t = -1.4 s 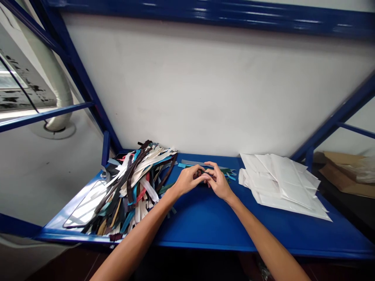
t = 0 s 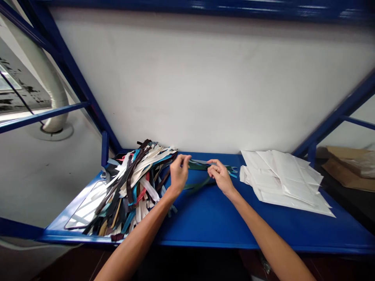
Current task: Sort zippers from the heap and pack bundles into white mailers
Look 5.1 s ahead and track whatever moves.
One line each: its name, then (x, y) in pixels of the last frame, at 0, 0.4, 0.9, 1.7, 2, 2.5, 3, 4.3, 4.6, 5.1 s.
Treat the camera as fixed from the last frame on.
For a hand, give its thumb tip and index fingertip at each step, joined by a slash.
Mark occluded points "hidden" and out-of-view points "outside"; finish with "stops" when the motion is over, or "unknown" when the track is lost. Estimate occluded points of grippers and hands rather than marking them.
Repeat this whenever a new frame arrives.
dark green zipper: (200, 163) (205, 166) (204, 167) (202, 166) (208, 167) stops
white zipper: hidden hidden hidden hidden hidden (166, 156) (175, 157) (197, 177) (195, 177) (195, 174)
left hand: (188, 156)/(188, 161) (180, 154)/(179, 156) (201, 164)/(200, 168) (160, 159)/(163, 158) (165, 157)/(166, 160) (165, 158)/(168, 157) (175, 159)/(176, 157) (208, 174)/(209, 174) (209, 173)/(210, 173) (207, 168)/(206, 171)
right hand: (210, 167)/(209, 163) (224, 155)/(225, 156) (203, 170)/(205, 166) (215, 166)/(217, 170) (204, 173)/(206, 177) (200, 176)/(202, 183) (204, 165)/(198, 170) (213, 159)/(209, 168) (208, 164)/(208, 170) (209, 165)/(206, 167)

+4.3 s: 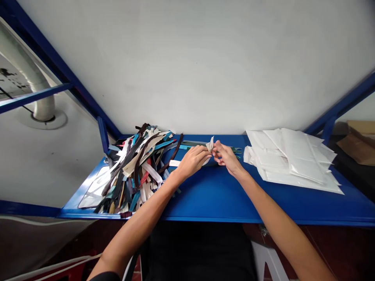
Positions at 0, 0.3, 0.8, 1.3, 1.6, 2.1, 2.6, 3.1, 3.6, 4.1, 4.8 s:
white zipper: (198, 159) (195, 160) (194, 157) (199, 156) (226, 139) (213, 145) (211, 149) (208, 153) stops
black zipper: (174, 153) (174, 153) (174, 153) (174, 153) (174, 153) (174, 153) (174, 153) (176, 146) (216, 145) (222, 142) (213, 145)
left hand: (210, 156)/(211, 156) (211, 155)/(212, 155) (209, 150)/(207, 153) (213, 153)/(209, 159) (198, 147)/(195, 151) (204, 148)/(205, 151) (200, 152)/(202, 148) (179, 149)/(176, 147) (211, 156)/(210, 151) (204, 147)/(205, 150) (203, 148)/(205, 149)
right hand: (215, 141)/(211, 150) (210, 146)/(210, 152) (211, 147)/(208, 149) (210, 148)/(209, 152) (252, 128)/(243, 134) (210, 148)/(212, 147) (219, 146)/(216, 147) (230, 145)/(230, 146) (222, 137)/(217, 144) (219, 139)/(218, 147) (204, 153)/(205, 155)

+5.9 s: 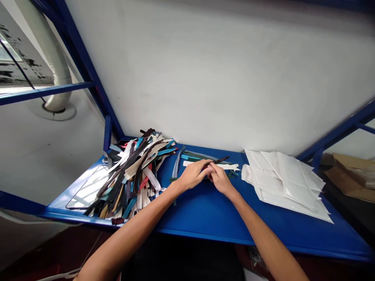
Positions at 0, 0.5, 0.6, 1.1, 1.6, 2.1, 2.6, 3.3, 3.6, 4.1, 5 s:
black zipper: (212, 162) (206, 157) (204, 153) (213, 162) (207, 155) (215, 160) stops
gray-blue zipper: (176, 171) (176, 171) (176, 171) (176, 171) (176, 171) (186, 169) (225, 153) (215, 157) (213, 158) (212, 151) (207, 155)
olive green zipper: (205, 178) (205, 178) (205, 178) (205, 178) (205, 178) (202, 182) (204, 188) stops
left hand: (210, 166)/(213, 162) (192, 150)/(197, 154) (180, 143)/(187, 148) (209, 165)/(211, 158) (180, 144)/(179, 147) (202, 160)/(202, 163) (202, 159)/(200, 167) (205, 163)/(209, 158) (213, 174)/(211, 160) (184, 148)/(189, 148) (178, 142)/(183, 142)
right hand: (208, 165)/(210, 174) (216, 161)/(215, 168) (225, 158)/(224, 164) (210, 164)/(211, 171) (231, 159)/(231, 163) (214, 159)/(211, 159) (245, 148)/(239, 154) (207, 167)/(204, 168) (209, 165)/(210, 164) (235, 154)/(236, 153) (228, 157)/(235, 154)

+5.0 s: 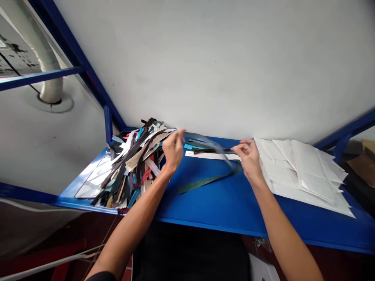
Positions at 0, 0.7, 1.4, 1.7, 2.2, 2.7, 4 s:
gray-blue zipper: (212, 145) (193, 160) (210, 159) (214, 156) (211, 155) (213, 152) (209, 167)
left hand: (179, 131)/(185, 132) (191, 141)/(193, 139) (199, 152)/(200, 155) (210, 156)/(210, 160) (204, 155)/(202, 161) (206, 156)/(207, 161) (206, 159)/(204, 164)
right hand: (235, 147)/(243, 143) (198, 169)/(198, 167) (213, 158)/(210, 159) (211, 157)/(213, 164) (220, 154)/(217, 161) (211, 157)/(213, 158) (204, 167)/(209, 168)

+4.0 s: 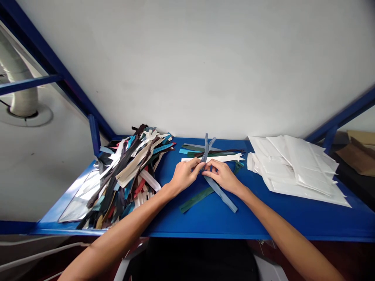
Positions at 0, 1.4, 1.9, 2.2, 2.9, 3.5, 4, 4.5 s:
gray-blue zipper: (207, 171) (225, 161) (196, 171) stops
dark brown zipper: hidden hidden (154, 143) (188, 171) (211, 160) (207, 161) (205, 161) (208, 163)
left hand: (203, 163)/(202, 168) (208, 178)/(206, 187) (157, 140)/(158, 143) (203, 165)/(206, 164) (207, 164)/(205, 166) (206, 163)/(201, 165) (203, 165)/(202, 165) (207, 165)/(213, 164)
right hand: (202, 172)/(207, 172) (251, 145)/(250, 147) (222, 159)/(221, 162) (211, 161)/(204, 159) (225, 152)/(228, 147) (203, 173)/(204, 172) (205, 171)/(204, 173) (204, 166)/(206, 172)

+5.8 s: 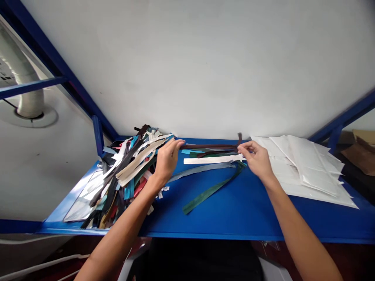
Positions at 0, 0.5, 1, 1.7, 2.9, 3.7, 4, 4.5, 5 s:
dark brown zipper: (211, 147) (212, 145) (214, 156) (210, 163) (209, 158) (211, 164) stops
left hand: (183, 143)/(188, 144) (180, 143)/(183, 144) (189, 156)/(188, 158) (190, 159)/(190, 155) (200, 159)/(199, 162) (210, 167)/(209, 160) (209, 167)/(204, 157) (207, 171)/(211, 159) (208, 169)/(209, 160)
right hand: (235, 147)/(237, 150) (244, 145)/(243, 148) (241, 153)/(240, 155) (230, 157)/(230, 157) (224, 154)/(224, 152) (211, 166)/(214, 166) (207, 169)/(210, 169) (210, 167)/(212, 168) (216, 164)/(215, 170)

